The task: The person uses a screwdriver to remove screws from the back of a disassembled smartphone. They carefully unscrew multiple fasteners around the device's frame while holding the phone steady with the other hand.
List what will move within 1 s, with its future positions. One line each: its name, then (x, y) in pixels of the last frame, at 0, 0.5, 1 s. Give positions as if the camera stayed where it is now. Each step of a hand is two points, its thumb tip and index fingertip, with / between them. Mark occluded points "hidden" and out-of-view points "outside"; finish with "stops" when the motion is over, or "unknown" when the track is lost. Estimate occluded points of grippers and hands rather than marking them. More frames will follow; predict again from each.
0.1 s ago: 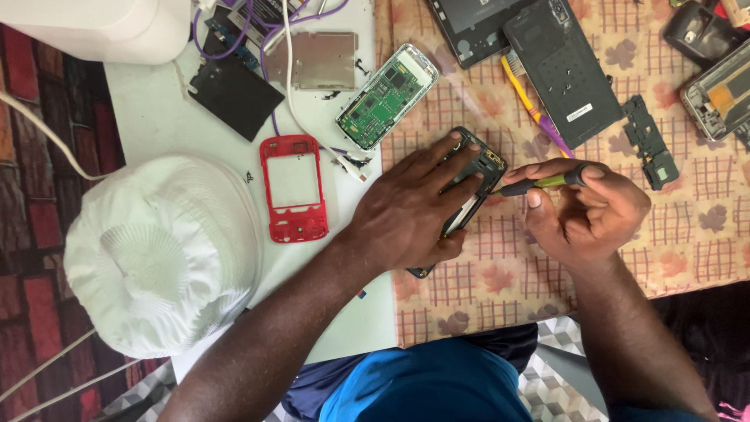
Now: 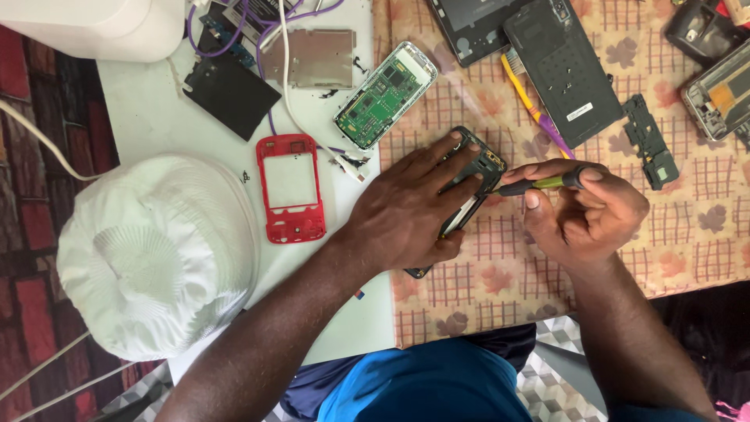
left hand: (453, 233)/(473, 176) (452, 237)/(471, 177) (470, 228)/(485, 160)
right hand: (531, 193)/(587, 169) (531, 196)/(581, 171) (512, 200)/(556, 174)

